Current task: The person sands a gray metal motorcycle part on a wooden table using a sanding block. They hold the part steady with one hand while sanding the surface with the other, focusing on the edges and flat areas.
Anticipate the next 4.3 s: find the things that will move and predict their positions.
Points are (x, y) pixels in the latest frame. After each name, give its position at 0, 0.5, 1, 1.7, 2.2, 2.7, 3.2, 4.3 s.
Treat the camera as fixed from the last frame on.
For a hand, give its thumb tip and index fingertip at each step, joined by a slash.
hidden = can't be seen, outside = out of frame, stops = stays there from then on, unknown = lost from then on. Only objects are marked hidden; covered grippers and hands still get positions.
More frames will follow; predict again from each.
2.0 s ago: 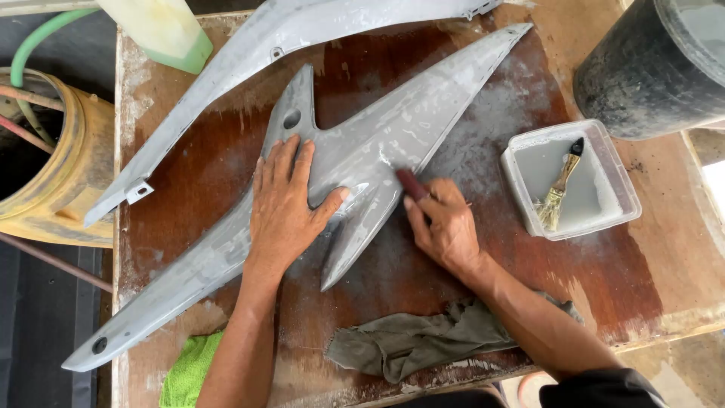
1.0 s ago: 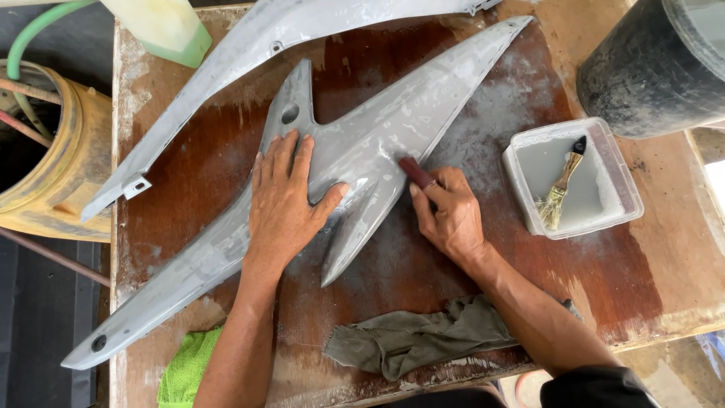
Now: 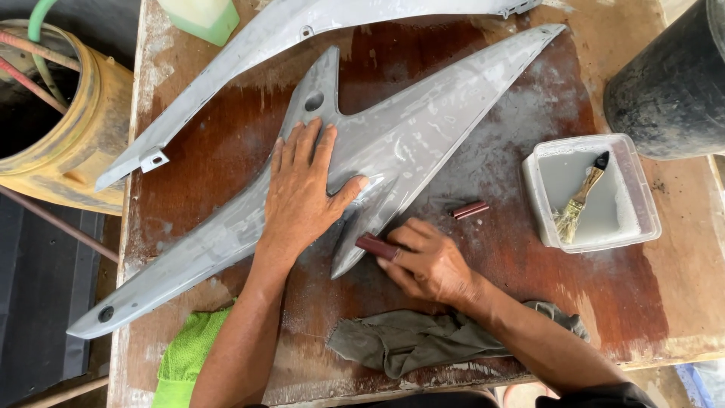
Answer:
dark red sanding block: (377, 247) (402, 209) (387, 224) (392, 220) (420, 189) hidden hidden (378, 224)
left hand: (365, 180)/(331, 130) (366, 179)/(331, 130) (361, 176)/(328, 128) (362, 177)/(330, 130) (373, 179)/(359, 140) (561, 206)/(563, 163) (563, 205)/(543, 195) (364, 165)/(341, 119)
right hand: (380, 258)/(384, 256) (402, 226)/(409, 228) (389, 240)/(391, 233) (391, 237)/(398, 232) (414, 205)/(429, 212) (560, 199)/(559, 193) (571, 180)/(577, 187) (374, 237)/(375, 228)

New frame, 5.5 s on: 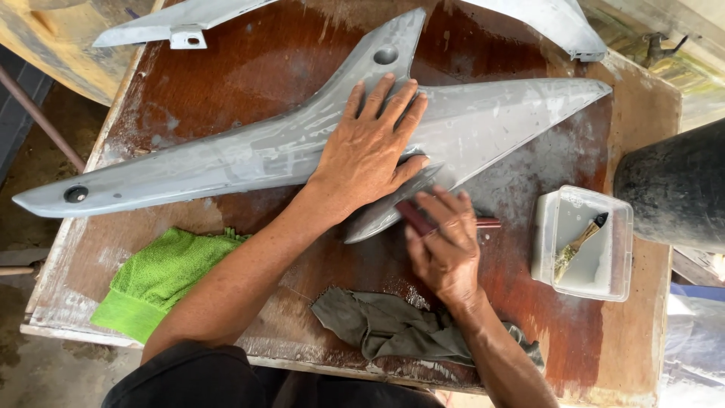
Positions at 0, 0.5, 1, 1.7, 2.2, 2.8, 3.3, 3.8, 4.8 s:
dark red sanding block: (417, 218) (408, 227) (393, 237) (391, 237) (397, 234) (393, 236) (403, 227) (408, 219) (455, 185)
right hand: (407, 222)/(410, 225) (399, 234)/(399, 236) (389, 242)/(387, 240) (383, 245)/(382, 238) (390, 237)/(386, 235) (384, 244)/(383, 235) (397, 230)/(397, 226) (403, 232)/(403, 224) (448, 195)/(449, 198)

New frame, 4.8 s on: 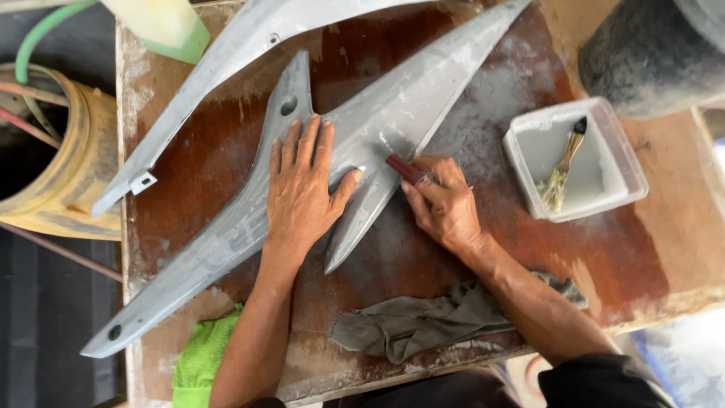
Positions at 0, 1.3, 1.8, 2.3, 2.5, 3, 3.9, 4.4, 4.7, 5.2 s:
dark red sanding block: (407, 170) (380, 206) (368, 228) (368, 220) (359, 239) (361, 230) (342, 264) (347, 253) (346, 257) (360, 233)
right hand: (402, 184)/(409, 184) (382, 213)/(375, 203) (372, 232)/(360, 224) (372, 226)/(365, 218) (362, 240)/(352, 236) (368, 239)/(354, 225) (355, 267)/(334, 260) (350, 260)/(335, 250) (350, 263)/(333, 254) (367, 239)/(353, 228)

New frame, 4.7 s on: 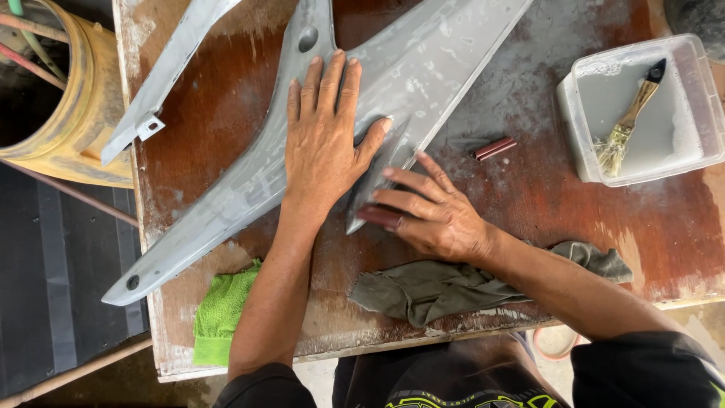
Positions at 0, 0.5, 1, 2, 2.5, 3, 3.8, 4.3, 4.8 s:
dark red sanding block: (379, 215) (396, 188) (385, 208) (413, 174) (392, 205) (403, 190) (406, 189) (406, 190) (400, 205)
right hand: (383, 222)/(365, 212) (403, 196)/(388, 183) (394, 214)/(375, 203) (413, 185)/(406, 170) (395, 210)/(382, 199) (399, 192)/(395, 188) (402, 191)/(403, 191) (401, 194)/(402, 194) (402, 213)/(393, 206)

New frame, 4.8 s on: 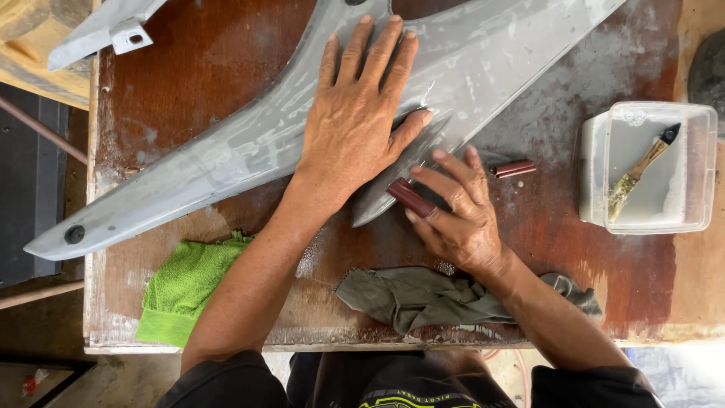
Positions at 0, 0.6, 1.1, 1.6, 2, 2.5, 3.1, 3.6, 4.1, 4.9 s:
dark red sanding block: (411, 198) (451, 155) (413, 198) (424, 184) (421, 189) (395, 217) (403, 213) (385, 229) (376, 234) (386, 226)
right hand: (410, 207)/(405, 199) (442, 161)/(443, 157) (410, 205)/(404, 195) (417, 191)/(418, 185) (418, 197)/(415, 190) (387, 212)/(381, 206) (394, 210)/(388, 204) (385, 227)/(370, 226) (388, 237)/(372, 229) (378, 222)/(374, 218)

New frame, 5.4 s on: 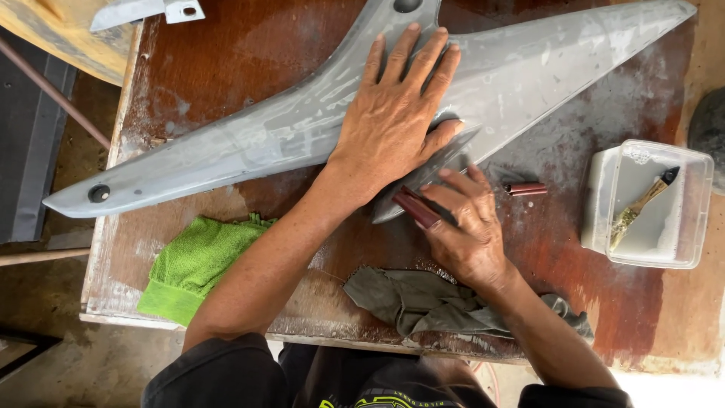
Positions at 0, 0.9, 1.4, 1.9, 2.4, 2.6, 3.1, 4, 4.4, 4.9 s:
dark red sanding block: (417, 207) (412, 195) (401, 198) (426, 179) (394, 205) (406, 196) (439, 162) (443, 161) (515, 146) (507, 157)
left hand: (456, 124)/(450, 50) (457, 110)/(449, 51) (454, 111)/(447, 50) (456, 108)/(448, 49) (455, 108)/(450, 48) (454, 110)/(448, 48) (455, 105)/(451, 45) (453, 103)/(446, 44) (447, 131)/(450, 47) (419, 179)/(443, 56)
right hand: (415, 211)/(411, 207) (423, 191)/(399, 182) (411, 207)/(401, 200) (427, 191)/(433, 200) (411, 202)/(386, 199) (423, 193)/(394, 183) (438, 169)/(449, 180) (444, 169)/(438, 166) (503, 160)/(503, 138) (498, 166)/(497, 169)

